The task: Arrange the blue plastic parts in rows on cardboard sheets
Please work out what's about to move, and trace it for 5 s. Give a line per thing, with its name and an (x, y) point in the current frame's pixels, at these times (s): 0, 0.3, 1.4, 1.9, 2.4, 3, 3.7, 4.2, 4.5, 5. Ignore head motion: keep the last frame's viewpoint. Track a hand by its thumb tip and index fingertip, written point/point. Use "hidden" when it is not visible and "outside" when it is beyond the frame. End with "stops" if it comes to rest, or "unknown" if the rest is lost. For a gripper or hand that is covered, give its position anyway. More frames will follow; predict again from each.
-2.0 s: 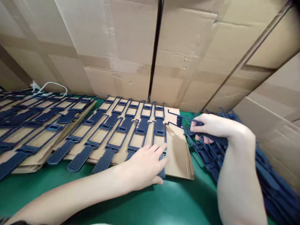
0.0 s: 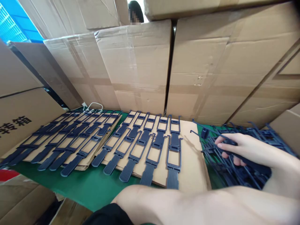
blue plastic frame with ribbed paddle: (226, 142) (224, 137) (172, 117) (174, 118) (176, 121) (200, 130) (192, 133) (191, 131) stops
right hand: (217, 143)/(218, 145) (215, 137)/(215, 138) (177, 127)/(175, 124) (185, 128)/(182, 127) (181, 139)/(177, 138) (202, 133)/(203, 128) (193, 136)/(196, 134) (208, 130)/(210, 128) (223, 140)/(228, 143) (210, 137)/(212, 140)

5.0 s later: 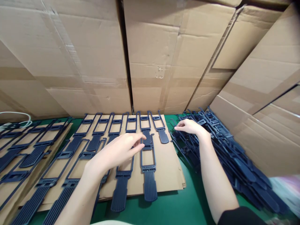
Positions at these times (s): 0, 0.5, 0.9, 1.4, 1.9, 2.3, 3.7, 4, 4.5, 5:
blue plastic frame with ribbed paddle: hidden hidden hidden hidden (218, 126) (223, 128) (170, 173) (169, 166) stops
left hand: (143, 144)/(146, 141) (142, 146)/(145, 139) (135, 147)/(139, 135) (135, 148)/(138, 136) (137, 149)/(140, 136) (140, 151)/(144, 140) (146, 156)/(148, 144) stops
right hand: (176, 128)/(178, 129) (195, 119)/(191, 116) (239, 167)/(246, 159) (228, 157)/(233, 149) (209, 135)/(218, 130) (208, 125)/(217, 123) (176, 167)/(174, 158) (174, 161)/(174, 152) (173, 167)/(172, 161) (170, 169)/(169, 163)

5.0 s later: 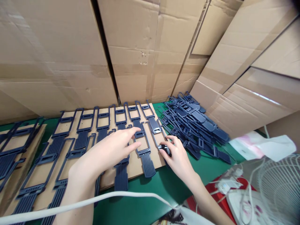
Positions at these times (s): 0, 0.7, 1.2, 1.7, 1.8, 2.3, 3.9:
blue plastic frame with ribbed paddle: (162, 143) (160, 144) (157, 153) stops
cardboard sheet: (112, 143) (112, 143) (112, 143) (112, 143) (112, 143) (111, 148) (117, 150)
right hand: (163, 149)/(161, 145) (160, 150)/(159, 146) (175, 144)/(172, 144) (172, 149)/(170, 148) (172, 149)/(171, 149) (170, 151)/(170, 149) (180, 142)/(177, 140)

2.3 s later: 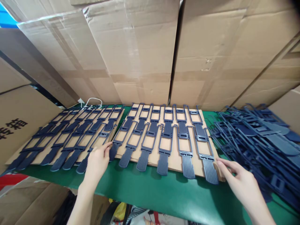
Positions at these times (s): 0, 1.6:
left hand: (109, 146)/(111, 143) (113, 155)/(108, 147)
right hand: (217, 163)/(216, 162) (235, 159)/(230, 156)

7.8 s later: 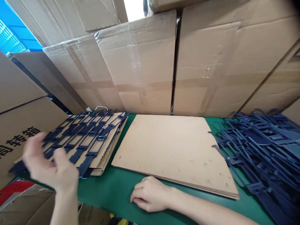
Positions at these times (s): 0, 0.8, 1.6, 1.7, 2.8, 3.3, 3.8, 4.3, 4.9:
blue plastic frame with ribbed paddle: hidden hidden hidden hidden hidden hidden (226, 148) (217, 122) (187, 133)
blue plastic frame with ribbed paddle: hidden hidden hidden hidden hidden hidden hidden (228, 138) (193, 141)
right hand: (137, 203)/(133, 203) (137, 201)/(133, 201) (181, 170)/(170, 160) (194, 144)/(186, 136) (222, 144)/(216, 135) (222, 137)/(218, 131) (214, 130)/(211, 125) (223, 103)/(223, 97) (203, 115)/(201, 110)

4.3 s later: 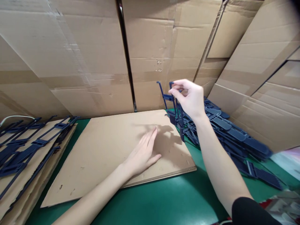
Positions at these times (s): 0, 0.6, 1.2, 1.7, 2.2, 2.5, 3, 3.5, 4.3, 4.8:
blue plastic frame with ribbed paddle: (171, 109) (144, 126) (135, 128) (128, 129) (124, 131) (126, 134) (136, 136) (137, 134) (136, 137) (133, 140)
blue plastic frame with ribbed paddle: (181, 122) (152, 132) (142, 131) (151, 132) (152, 133) (154, 131) (153, 132) (150, 136) (94, 133) (90, 134)
left hand: (159, 153)/(158, 130) (154, 142)/(138, 112) (142, 131)/(140, 124) (129, 125)/(129, 124) (125, 125)/(127, 122) (127, 130)/(129, 124) (135, 136)/(134, 132) (147, 139)/(148, 127) (93, 131)/(89, 127) (96, 136)/(92, 131)
right hand: (172, 91)/(171, 86) (154, 100)/(153, 97) (159, 105)/(161, 109) (162, 109)/(165, 112) (163, 111)/(164, 112) (165, 113)/(164, 112) (165, 114)/(164, 113) (162, 111)/(159, 111) (138, 146)/(133, 142) (134, 151)/(130, 149)

